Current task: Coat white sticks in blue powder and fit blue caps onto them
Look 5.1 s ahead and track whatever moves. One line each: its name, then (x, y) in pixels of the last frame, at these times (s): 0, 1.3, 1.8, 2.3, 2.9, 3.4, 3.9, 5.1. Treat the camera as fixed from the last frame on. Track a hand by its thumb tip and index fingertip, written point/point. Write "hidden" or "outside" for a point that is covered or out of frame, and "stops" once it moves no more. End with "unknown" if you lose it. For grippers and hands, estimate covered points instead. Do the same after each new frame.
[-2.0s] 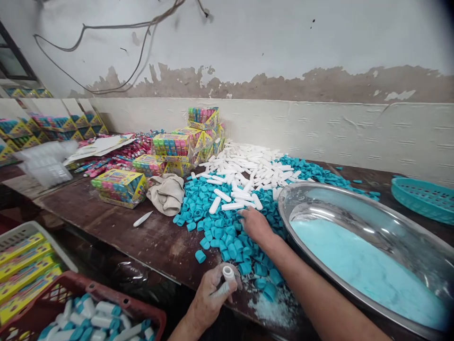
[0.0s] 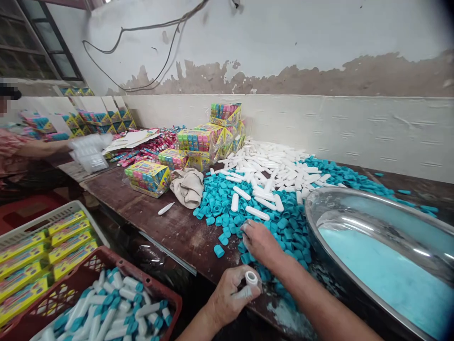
white plastic stick tube: (250, 281) (263, 300) (276, 308) (279, 304) (281, 306) (210, 267) (221, 258) (232, 274)
blue plastic cap: hidden (291, 295) (298, 312) (296, 308) (295, 304) (219, 255) (231, 251) (236, 266)
left hand: (260, 287)/(262, 291) (273, 302)/(274, 310) (292, 329)/(275, 328) (277, 313)/(272, 312) (291, 307)/(285, 312) (223, 268)/(220, 265) (227, 259)/(225, 258) (248, 270)/(245, 274)
right hand: (246, 234)/(241, 234) (304, 302)/(295, 296) (302, 317)/(293, 313) (306, 321)/(306, 316) (306, 311)/(296, 303) unknown

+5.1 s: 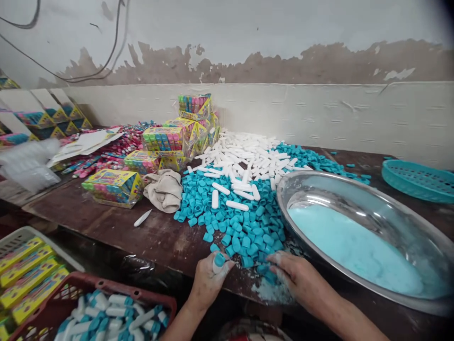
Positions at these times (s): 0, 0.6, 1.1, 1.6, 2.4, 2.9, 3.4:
white plastic stick tube: (217, 267) (217, 266) (217, 266) (250, 280) (157, 309) hidden hidden
white plastic stick tube: (215, 199) (215, 199) (215, 199) (215, 199) (215, 199) (215, 199) (235, 221)
blue plastic cap: (220, 260) (218, 258) (219, 258) (262, 277) (171, 294) hidden hidden
blue plastic cap: hidden (271, 276) (276, 276) (282, 276) hidden hidden hidden
left hand: (231, 261)/(229, 264) (231, 260)/(228, 262) (231, 261)/(227, 262) (249, 282)/(249, 279) (164, 321)/(163, 318) (217, 209)/(211, 203) (239, 223)/(241, 228)
right hand: (271, 266)/(261, 264) (284, 279)/(273, 275) (276, 280)/(272, 279) (284, 279)/(273, 272) unknown

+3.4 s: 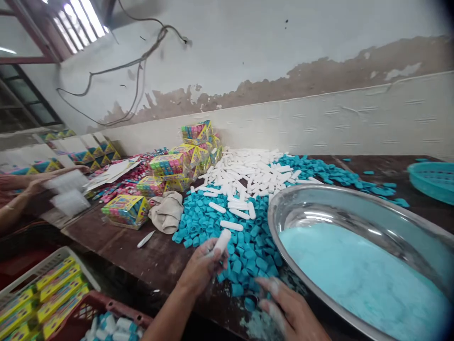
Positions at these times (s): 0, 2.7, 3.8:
white plastic stick tube: (221, 243) (328, 261) (342, 246)
right hand: (263, 302)/(254, 281) (343, 272)/(335, 271) (351, 250)/(354, 255)

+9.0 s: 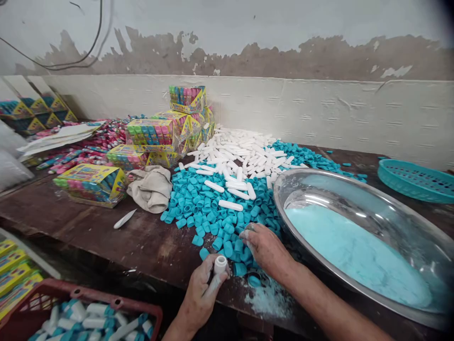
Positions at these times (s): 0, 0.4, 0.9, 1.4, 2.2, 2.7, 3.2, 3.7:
white plastic stick tube: (220, 268) (220, 268) (223, 266) (242, 279) (230, 264) (222, 277) (227, 278) (218, 277)
blue plastic cap: hidden hidden hidden (256, 272) (242, 256) (233, 267) (235, 267) (227, 266)
left hand: (225, 271)/(228, 274) (225, 271)/(227, 272) (227, 272)/(229, 276) (249, 287)/(240, 295) (233, 267)/(228, 267) (237, 283)/(230, 284) (247, 283)/(242, 283) (233, 280)/(230, 279)
right hand: (242, 237)/(239, 239) (238, 252)/(238, 248) (245, 248)/(241, 248) (259, 272)/(255, 274) (258, 267)/(251, 261) (263, 273)/(260, 273) (263, 281)/(258, 282) (267, 273)/(267, 272)

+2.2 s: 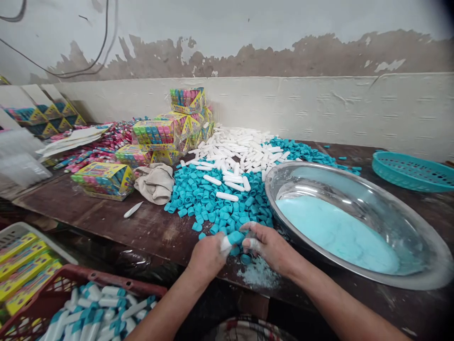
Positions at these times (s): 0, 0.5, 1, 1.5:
white plastic stick tube: (226, 245) (218, 255) (221, 255) (214, 255)
blue plastic cap: (236, 238) (228, 247) (228, 245) (222, 246)
left hand: (227, 248)/(223, 248) (230, 259)/(225, 261) (237, 258)/(234, 259) (227, 256)/(225, 257)
right hand: (247, 244)/(242, 240) (253, 251)/(251, 252) (253, 257)/(249, 259) (255, 250)/(257, 250)

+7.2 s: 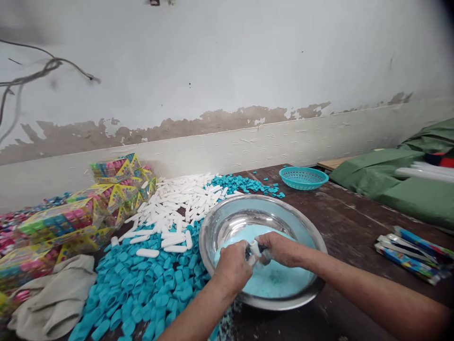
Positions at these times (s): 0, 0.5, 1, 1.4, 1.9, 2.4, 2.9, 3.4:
white plastic stick tube: (254, 250) (250, 241) (237, 237) (149, 318) outside outside outside outside
left hand: (254, 257)/(253, 256) (249, 248)/(251, 246) (240, 243)/(240, 244) (153, 316)/(161, 315) outside outside outside outside
right hand: (265, 261)/(260, 262) (273, 250)/(259, 241) (266, 254)/(271, 259) (254, 254)/(250, 251) (203, 326)/(198, 321) (200, 330)/(199, 326) (191, 340)/(184, 336) (202, 330)/outside

